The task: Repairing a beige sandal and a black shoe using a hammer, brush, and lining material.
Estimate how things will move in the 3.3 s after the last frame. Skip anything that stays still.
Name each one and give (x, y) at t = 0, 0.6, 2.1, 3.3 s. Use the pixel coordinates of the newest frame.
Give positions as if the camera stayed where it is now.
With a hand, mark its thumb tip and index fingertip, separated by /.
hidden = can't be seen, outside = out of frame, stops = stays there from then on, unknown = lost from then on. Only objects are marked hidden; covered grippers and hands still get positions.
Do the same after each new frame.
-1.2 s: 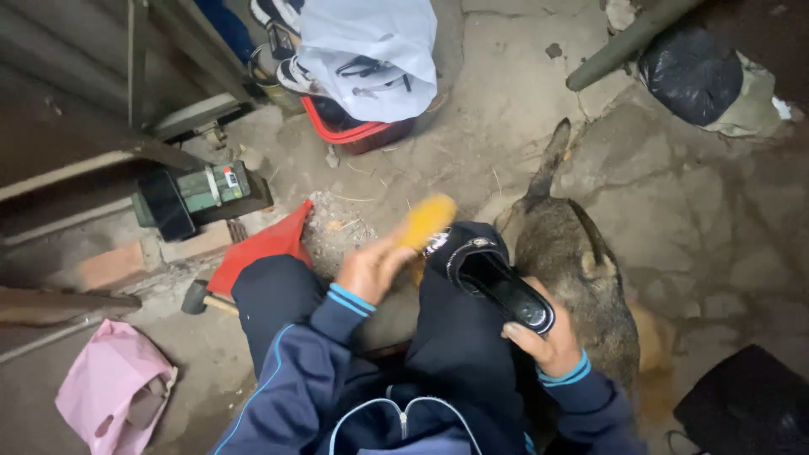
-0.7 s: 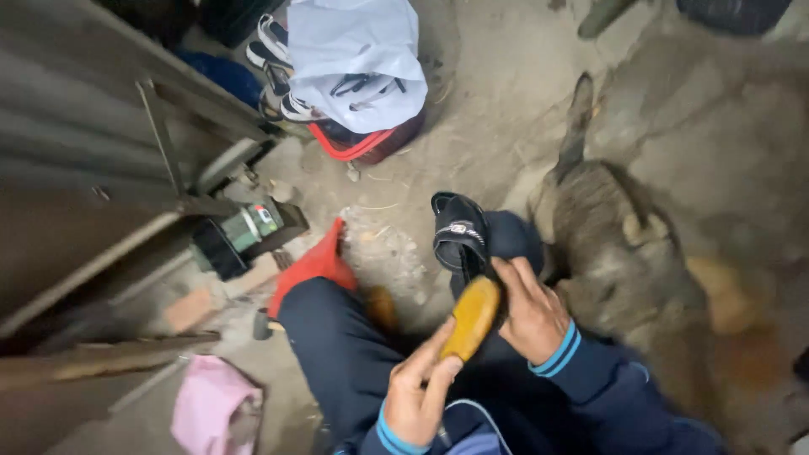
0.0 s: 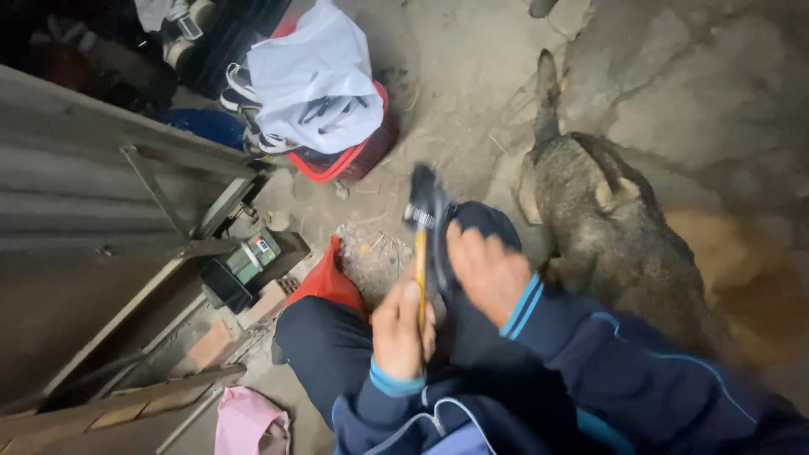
yellow wooden shoe brush: (421, 268) (427, 276) (429, 223) (409, 211)
black slip-on shoe: (432, 227) (434, 212) (437, 219) (462, 236)
left hand: (411, 287)/(427, 289) (421, 322)/(411, 291) (414, 259)/(409, 231) (412, 254)/(408, 235)
right hand: (468, 254)/(454, 230) (462, 256)/(449, 225) (451, 263)/(462, 241) (490, 271)/(492, 241)

